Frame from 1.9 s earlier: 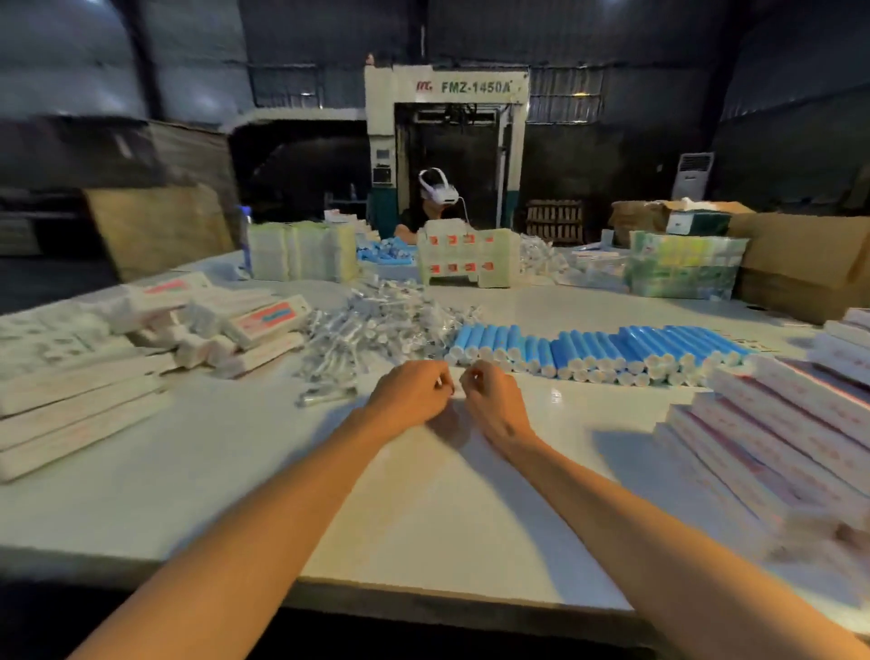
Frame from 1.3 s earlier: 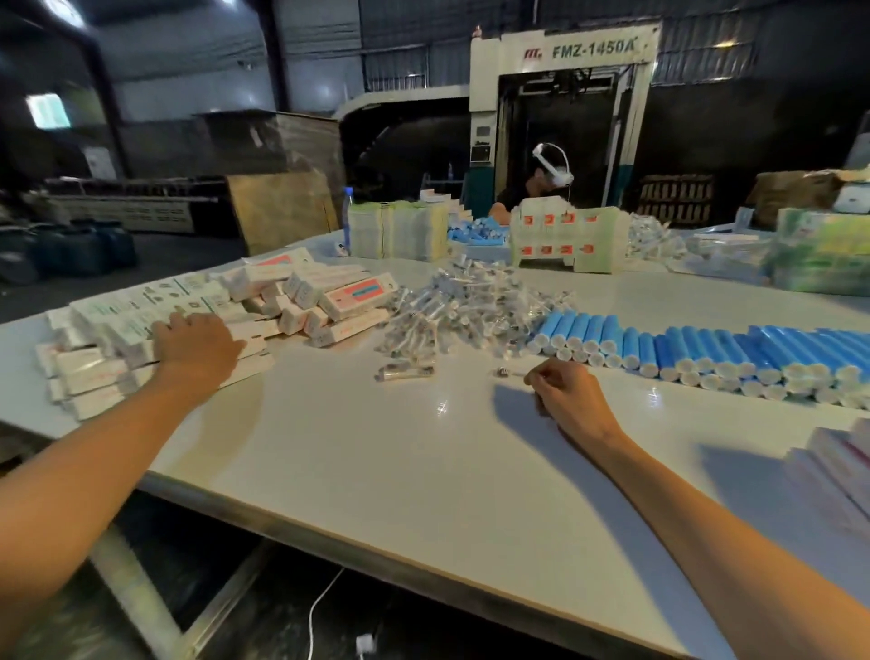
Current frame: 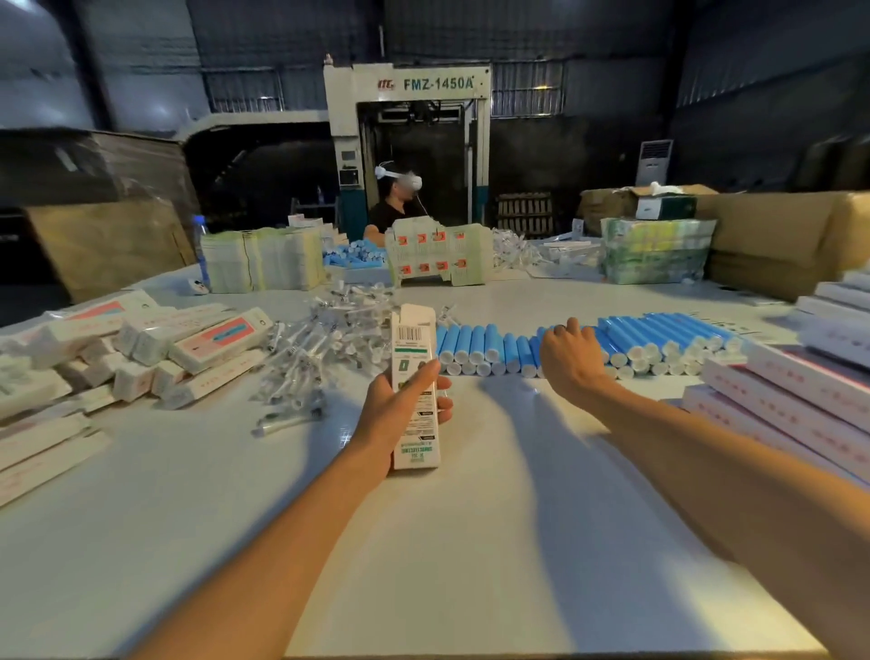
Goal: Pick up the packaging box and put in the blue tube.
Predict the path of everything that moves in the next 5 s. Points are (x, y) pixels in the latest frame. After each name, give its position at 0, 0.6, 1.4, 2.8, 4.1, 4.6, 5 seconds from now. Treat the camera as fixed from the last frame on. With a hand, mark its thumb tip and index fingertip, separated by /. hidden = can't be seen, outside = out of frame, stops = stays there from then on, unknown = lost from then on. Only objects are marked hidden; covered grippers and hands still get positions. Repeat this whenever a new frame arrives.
white printed packaging box: (415, 391) (415, 399) (430, 384) (330, 385) (436, 386) stops
blue tube with white cap: (560, 346) (548, 348) (505, 286) hidden hidden hidden hidden
small applicator in clear wrapper: hidden hidden hidden hidden (457, 253) (438, 299) hidden
left hand: (437, 365)/(434, 364) (433, 367)/(433, 359) (441, 360)/(434, 345) (318, 355)/(319, 358) (456, 360)/(437, 349) (455, 364)/(441, 346) (448, 359)/(413, 318)
right hand: (560, 353)/(553, 343) (541, 374)/(545, 350) (505, 266)/(558, 229) (442, 332)/(434, 317) (468, 236)/(483, 222) (423, 308)/(426, 309) (447, 342)/(449, 310)

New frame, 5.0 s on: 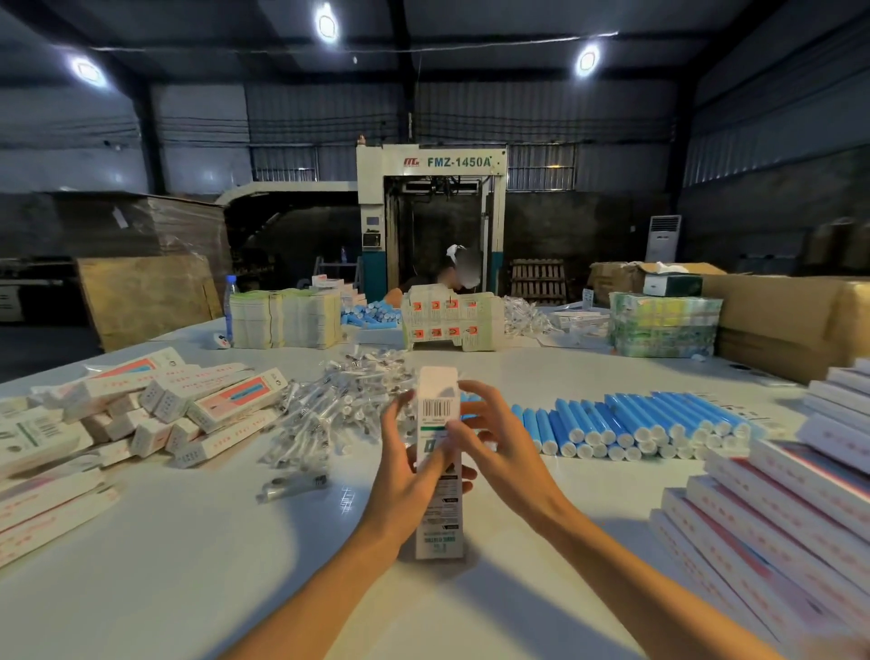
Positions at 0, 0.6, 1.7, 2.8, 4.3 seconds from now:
white printed packaging box: (439, 467) (447, 471) (437, 498) (440, 500) (429, 498)
left hand: (452, 436)/(421, 392) (486, 470)/(439, 391) (467, 494)/(453, 418) (465, 498)/(448, 407) (465, 475)/(436, 405)
right hand: (451, 419)/(455, 388) (462, 422)/(455, 399) (479, 408)/(465, 389) (474, 413)/(460, 412) (460, 418)/(447, 405)

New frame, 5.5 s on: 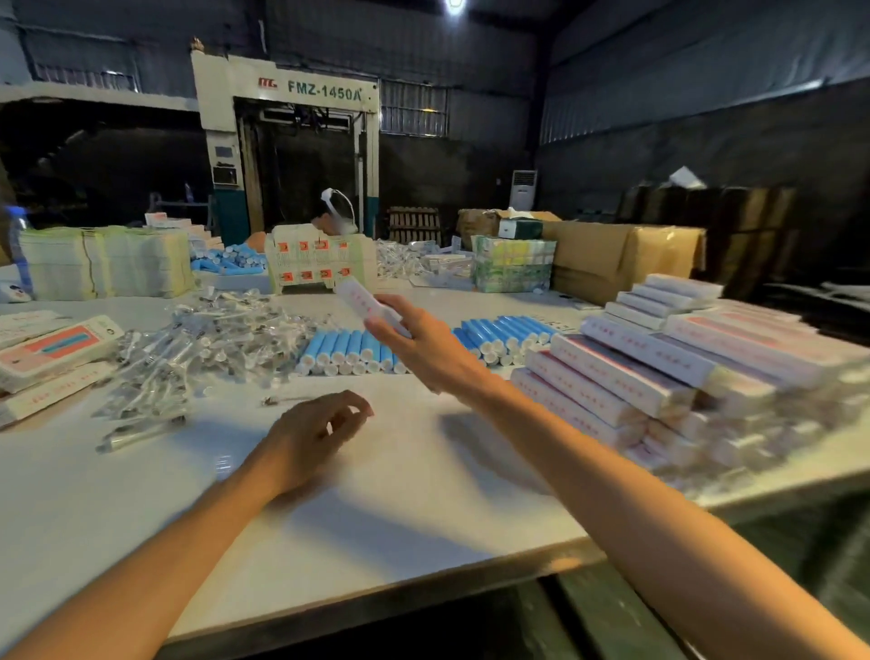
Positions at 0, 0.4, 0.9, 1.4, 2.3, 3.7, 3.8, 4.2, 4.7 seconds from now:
white printed packaging box: (381, 317) (659, 255) (796, 328) (796, 321) hidden hidden hidden hidden hidden
white printed packaging box: hidden hidden hidden hidden outside (262, 400) (262, 405) (262, 410) (273, 402)
blue tube with white cap: hidden hidden hidden hidden hidden hidden (374, 340) (377, 342) (333, 252)
left hand: (358, 410)/(366, 423) (363, 440)/(378, 435) (359, 442)/(374, 432) (368, 430)/(378, 441) outside (242, 342)/(276, 356) (235, 348)/(274, 360) (234, 350)/(276, 355) (301, 370)/(288, 358)
right hand: (371, 319)/(374, 295) (635, 261)/(642, 246) (731, 314)/(752, 309) (442, 274)/(446, 291) (278, 379)/(282, 415) (368, 332)/(375, 320) (366, 333)/(369, 325) (378, 345)/(386, 332) (330, 233)/(337, 223)

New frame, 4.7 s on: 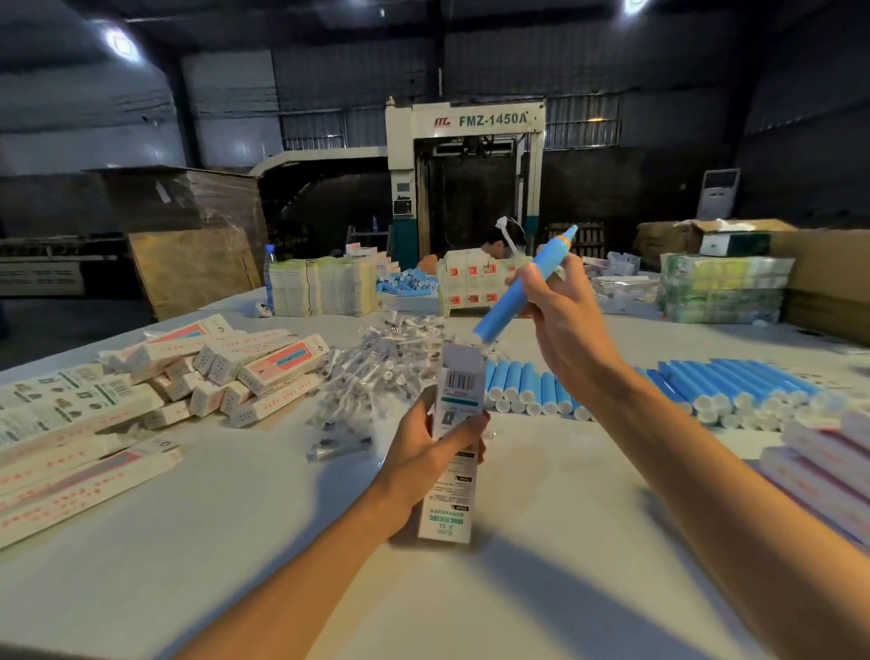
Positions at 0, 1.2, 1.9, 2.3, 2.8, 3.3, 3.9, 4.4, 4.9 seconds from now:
white printed packaging box: (454, 445) (429, 432) (451, 436) (448, 435) (467, 436) (516, 431) (514, 456) stops
small applicator in clear wrapper: hidden (490, 428) (464, 328) (444, 347) hidden hidden hidden hidden hidden
left hand: (484, 415)/(469, 398) (453, 399)/(432, 385) (477, 407)/(457, 383) (475, 406)/(446, 372) (483, 409)/(445, 346) (548, 423)/(511, 359) (541, 450)/(523, 386) (538, 452)/(520, 376) (544, 457)/(513, 366)
right hand: (525, 266)/(531, 254) (497, 435)/(484, 420) (483, 305)/(474, 292) (440, 347)/(438, 349) (489, 392)/(481, 355) (535, 390)/(527, 365) (554, 367)/(548, 357) (545, 361)/(536, 361) (546, 376)/(542, 376)

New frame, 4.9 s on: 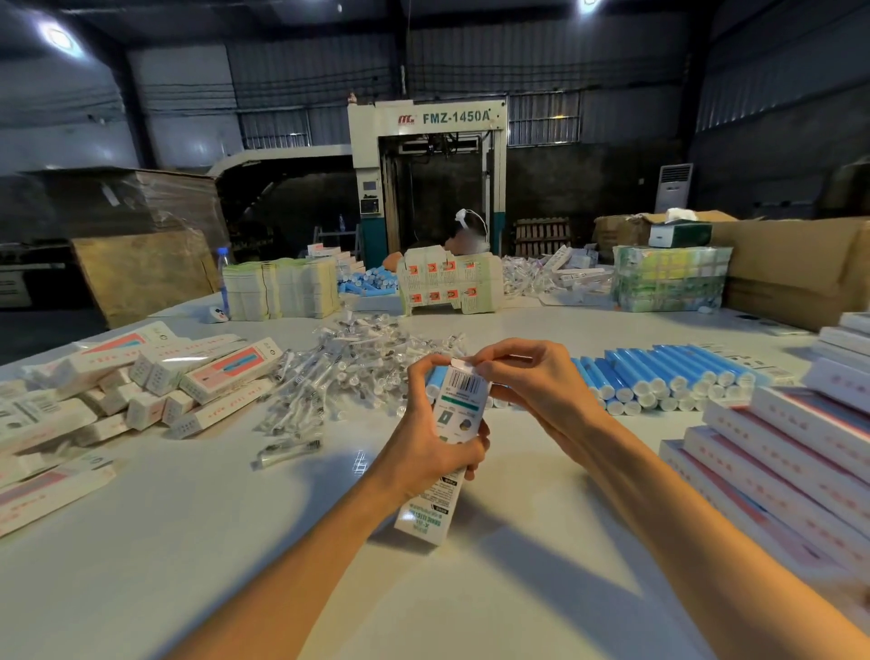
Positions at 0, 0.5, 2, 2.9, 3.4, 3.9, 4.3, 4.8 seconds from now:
white printed packaging box: (443, 452) (439, 448) (511, 417) outside outside hidden hidden hidden
left hand: (481, 450)/(449, 362) (473, 435)/(442, 360) (453, 398)/(498, 426) (518, 489)/(518, 510) (514, 480)/(516, 503) (376, 403)/(378, 399) (254, 370)/(237, 339) (235, 368)/(224, 333)
right hand: (481, 370)/(476, 370) (470, 368)/(457, 359) (493, 380)/(491, 386) outside (717, 279)/(719, 311) (463, 430)/(454, 445) (454, 429)/(448, 446) (454, 429)/(448, 444)

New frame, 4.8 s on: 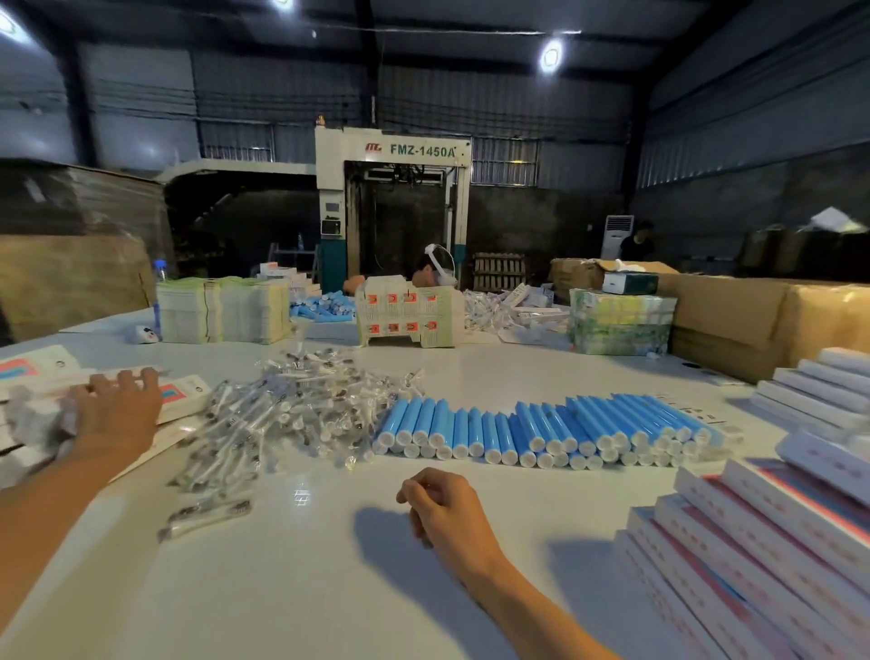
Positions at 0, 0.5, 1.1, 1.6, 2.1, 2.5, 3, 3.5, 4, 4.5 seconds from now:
white printed packaging box: (150, 404) (114, 404) (316, 392) (395, 490) (393, 490) (395, 499) (403, 510) (388, 508) (304, 482) (312, 475)
blue tube with white cap: hidden hidden hidden (529, 422) (516, 423) (505, 391) (457, 350) (438, 361) hidden hidden
left hand: (153, 407)/(145, 365) (154, 420)/(161, 399) (326, 377)/(328, 382) (414, 483)/(408, 463) (412, 474)/(412, 455) (408, 466)/(416, 455) (422, 474)/(423, 458) (408, 470)/(414, 453) (314, 438)/(324, 438) (319, 440)/(333, 433)
right hand: (410, 490)/(403, 508) (410, 493)/(400, 511) (446, 459)/(439, 469) (532, 443)/(526, 423) (522, 435)/(525, 409) (504, 425)/(517, 361) (437, 362)/(488, 281) (421, 390)/(432, 311) (383, 428)/(370, 413) (357, 469)/(350, 458)

